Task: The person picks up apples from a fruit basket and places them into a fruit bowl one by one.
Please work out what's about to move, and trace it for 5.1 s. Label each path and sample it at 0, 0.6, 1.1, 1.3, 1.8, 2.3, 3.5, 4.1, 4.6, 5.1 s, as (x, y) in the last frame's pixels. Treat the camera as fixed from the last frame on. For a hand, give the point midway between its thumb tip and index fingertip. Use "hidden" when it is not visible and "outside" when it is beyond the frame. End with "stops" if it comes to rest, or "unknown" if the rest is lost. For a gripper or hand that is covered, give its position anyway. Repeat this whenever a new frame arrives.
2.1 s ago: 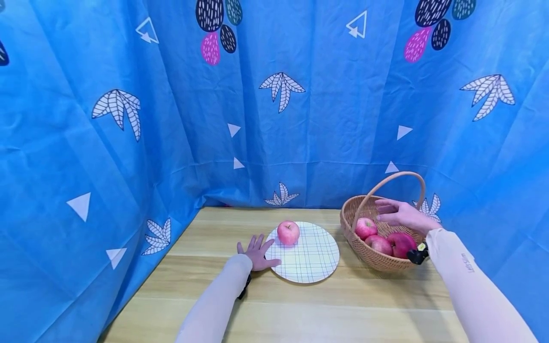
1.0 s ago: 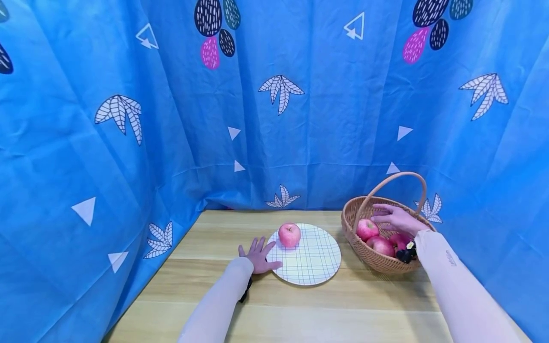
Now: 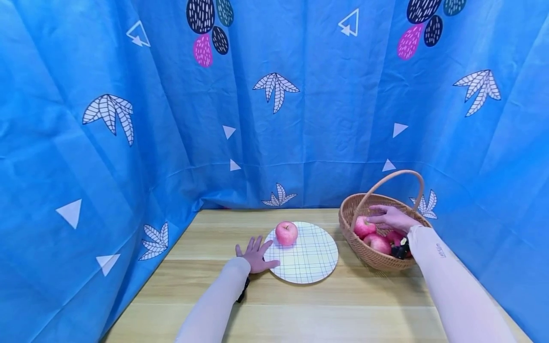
right hand: (365, 215) (374, 218) (382, 227) (384, 228) (389, 232) (390, 236) (389, 234) (389, 239) (389, 233) (388, 229)

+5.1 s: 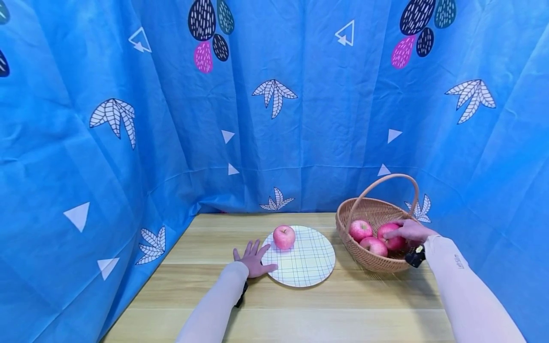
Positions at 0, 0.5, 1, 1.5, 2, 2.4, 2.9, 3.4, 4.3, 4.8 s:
red apple: (391, 237) (390, 233) (389, 230) (389, 226) (390, 226) (391, 224) (391, 225) (391, 224) (387, 224) (383, 228)
right hand: (383, 232) (382, 227) (381, 226) (381, 221) (383, 220) (384, 219) (385, 219) (385, 218) (379, 220) (376, 225)

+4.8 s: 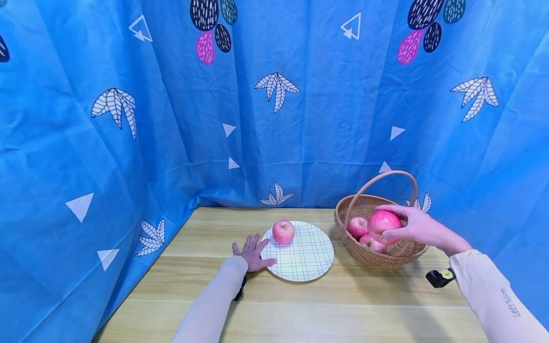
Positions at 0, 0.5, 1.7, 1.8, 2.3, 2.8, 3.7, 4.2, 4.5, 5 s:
red apple: (383, 227) (375, 232) (345, 238) (342, 238) (331, 235) (327, 234) (316, 232) (313, 233) stops
right hand: (376, 223) (367, 227) (336, 236) (333, 236) (322, 232) (318, 230) (309, 226) (305, 227) stops

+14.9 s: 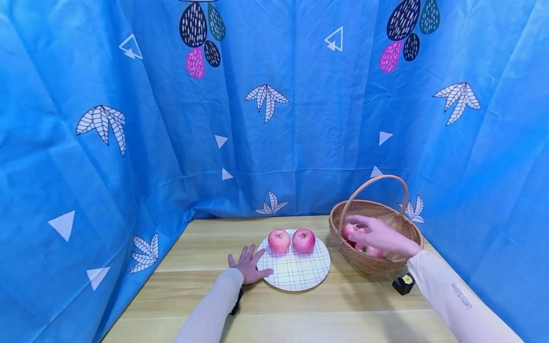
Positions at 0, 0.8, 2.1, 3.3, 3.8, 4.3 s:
right hand: (343, 229) (350, 221) (350, 218) (351, 218) (352, 220) (354, 222)

